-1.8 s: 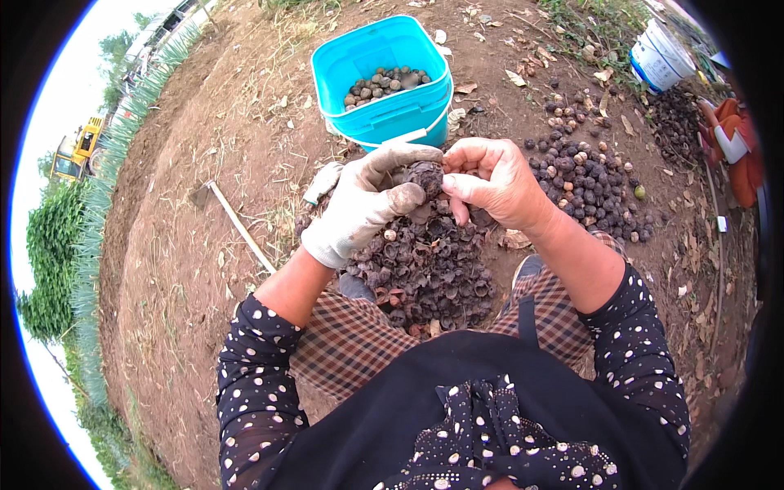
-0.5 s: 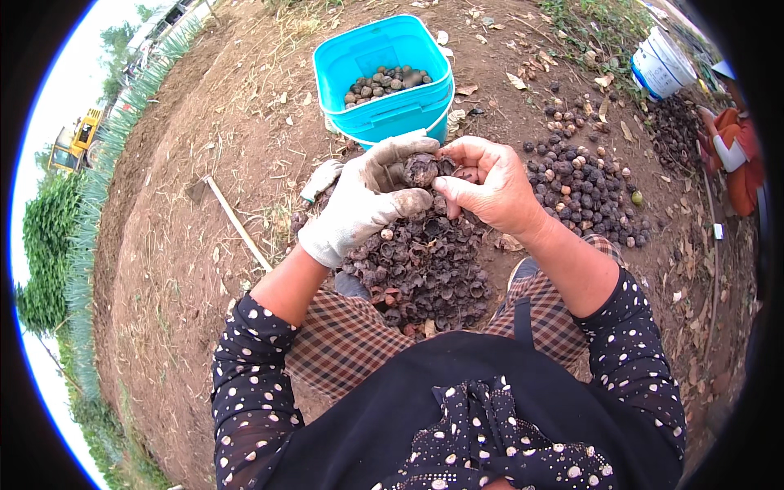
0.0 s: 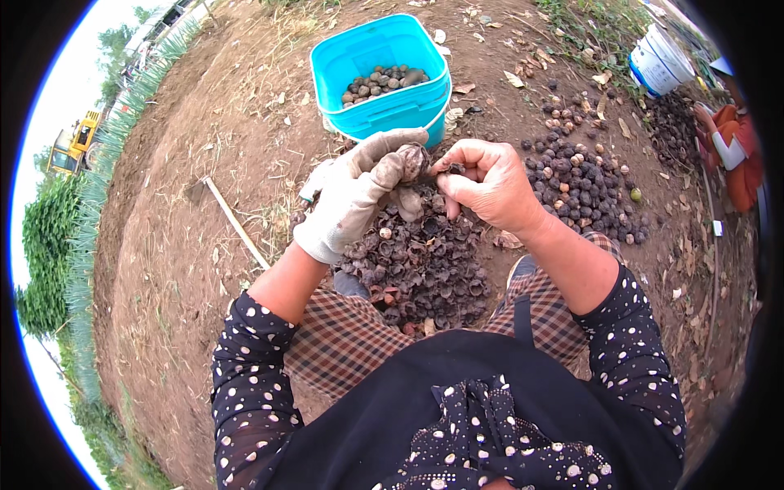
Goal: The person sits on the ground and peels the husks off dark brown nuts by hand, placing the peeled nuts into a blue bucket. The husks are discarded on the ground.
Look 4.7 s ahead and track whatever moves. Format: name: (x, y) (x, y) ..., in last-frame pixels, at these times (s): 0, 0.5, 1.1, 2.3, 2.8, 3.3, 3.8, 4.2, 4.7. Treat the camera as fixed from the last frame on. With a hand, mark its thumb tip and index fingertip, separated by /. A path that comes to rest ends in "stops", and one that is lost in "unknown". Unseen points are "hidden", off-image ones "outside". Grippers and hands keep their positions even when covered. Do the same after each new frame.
dark brown walnut: (412, 162) (415, 173) (418, 182) (422, 174) (424, 174) (443, 151) (376, 155) (362, 140) hidden
dark brown walnut: hidden hidden hidden hidden (468, 214) (474, 206) (481, 186) (462, 160) (447, 149)
left hand: (408, 163)/(423, 143) (424, 181)/(429, 143) (426, 205)/(433, 163) (399, 162)/(421, 155) (405, 181)/(418, 160) (405, 239)/(411, 205) (378, 145)/(397, 128) (314, 111)/(375, 110) (377, 175)/(365, 143)
right hand: (440, 184)/(437, 176) (434, 183)/(431, 175) (442, 195)/(419, 159) (431, 191)/(429, 151) (435, 187)/(426, 156) (455, 137)/(434, 156) (480, 123)/(452, 145) (471, 136)/(449, 138) (466, 130)/(439, 147)

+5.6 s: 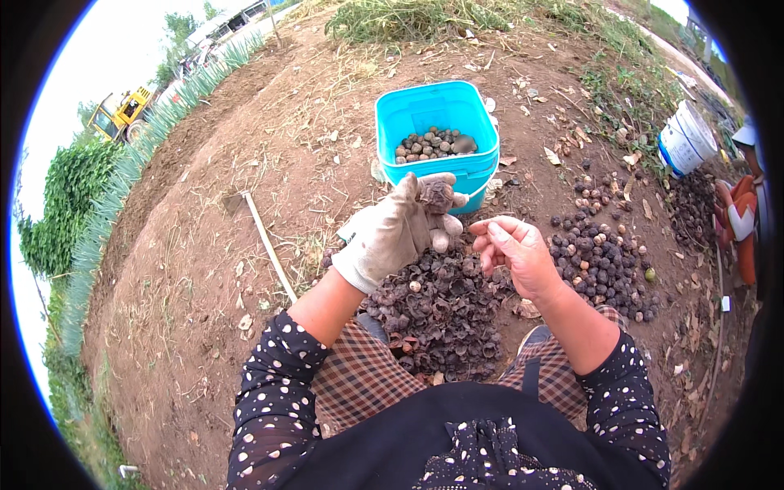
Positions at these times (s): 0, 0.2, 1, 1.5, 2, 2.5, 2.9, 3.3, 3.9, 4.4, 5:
dark brown walnut: (436, 196) (463, 235) (471, 264) (466, 252) (463, 250) (463, 244) (463, 236) (469, 244) (466, 248) (470, 246) (476, 238)
left hand: (415, 180)/(455, 177) (470, 257)/(472, 210) (465, 287)/(478, 243) (470, 278)/(482, 233) (462, 275)/(482, 232) (474, 266)/(477, 222) (455, 238)/(471, 214) (475, 256)/(481, 223) (466, 256)/(478, 230) (478, 255)/(474, 227) (466, 236)/(474, 225)
right hand: (493, 224)/(474, 229) (479, 234)/(469, 245) (480, 266)/(462, 267) (479, 258)/(464, 258) (482, 253)/(473, 263) (484, 258)/(470, 260) (478, 256)/(479, 248) (479, 257)/(481, 241) (486, 256)/(475, 250) (500, 240)/(486, 230) (489, 237)/(492, 228)

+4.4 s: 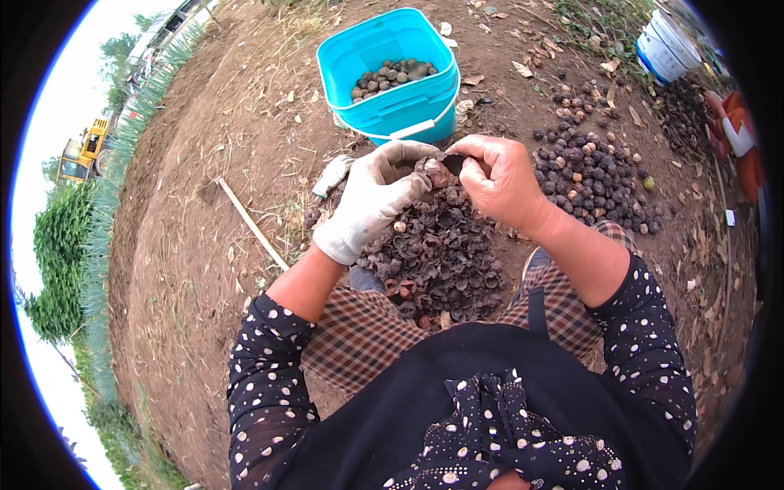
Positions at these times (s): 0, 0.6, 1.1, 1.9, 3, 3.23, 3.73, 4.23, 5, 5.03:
dark brown walnut: (432, 173) (437, 163) (432, 176) (421, 183) (430, 175) (429, 173) (422, 190) (454, 166) hidden hidden
left hand: (440, 182)/(434, 151) (420, 162)/(434, 149) (441, 176)/(437, 166) (435, 204)/(418, 167) (443, 179)/(442, 169) (442, 174)/(434, 160) (432, 218)/(429, 148) (411, 191)/(405, 138) (396, 252)/(400, 223) (401, 258)/(406, 228)
right hand: (468, 160)/(450, 152) (452, 159)/(454, 148) (449, 181)/(438, 158) (433, 188)/(426, 172) (446, 161)/(442, 155) (442, 173)/(442, 157) (454, 144)/(454, 131) (464, 133)/(435, 161) (534, 77)/(535, 77) (547, 92)/(547, 92)

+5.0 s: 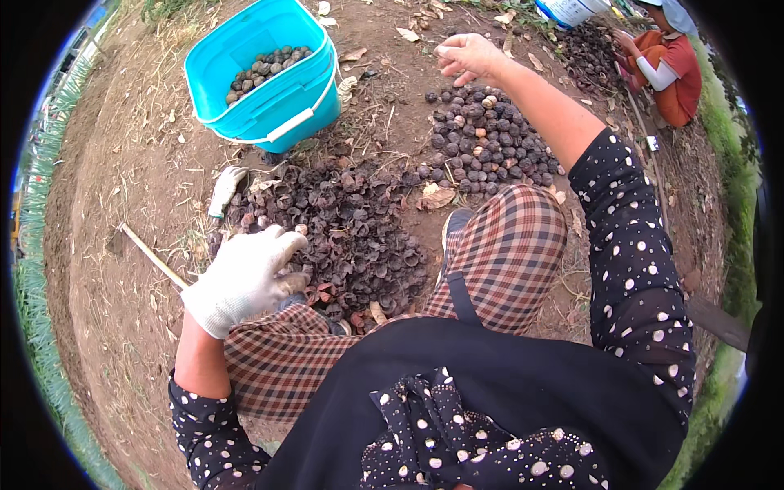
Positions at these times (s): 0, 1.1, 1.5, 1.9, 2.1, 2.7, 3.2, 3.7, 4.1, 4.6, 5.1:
light brown walnut: hidden (478, 134) (478, 134) (478, 134) (485, 135) (507, 140) (481, 148) (439, 163) (432, 178) (420, 189) (428, 181)
tan walnut with husk remnants: hidden hidden hidden hidden hidden hidden hidden (419, 175) (408, 189) (397, 198) (385, 186)
left hand: (301, 279)/(298, 244) (285, 266)/(283, 239) (280, 265)/(282, 237) (285, 261)/(286, 235) (285, 258)/(284, 232) (283, 260)/(282, 237) (291, 253)/(292, 228) (395, 175)/(386, 185) (415, 195)/(403, 184) (403, 198)/(397, 198) (375, 180)/(385, 173)
right hand: (434, 52)/(434, 53) (478, 162)/(481, 157) (474, 158)/(481, 155) (485, 141)/(490, 142) (476, 142)/(483, 138) (515, 131)/(506, 130) (481, 148)/(480, 143) (429, 188)/(417, 165) (416, 186)/(404, 179) (402, 194)/(396, 192) (406, 183)/(408, 181)

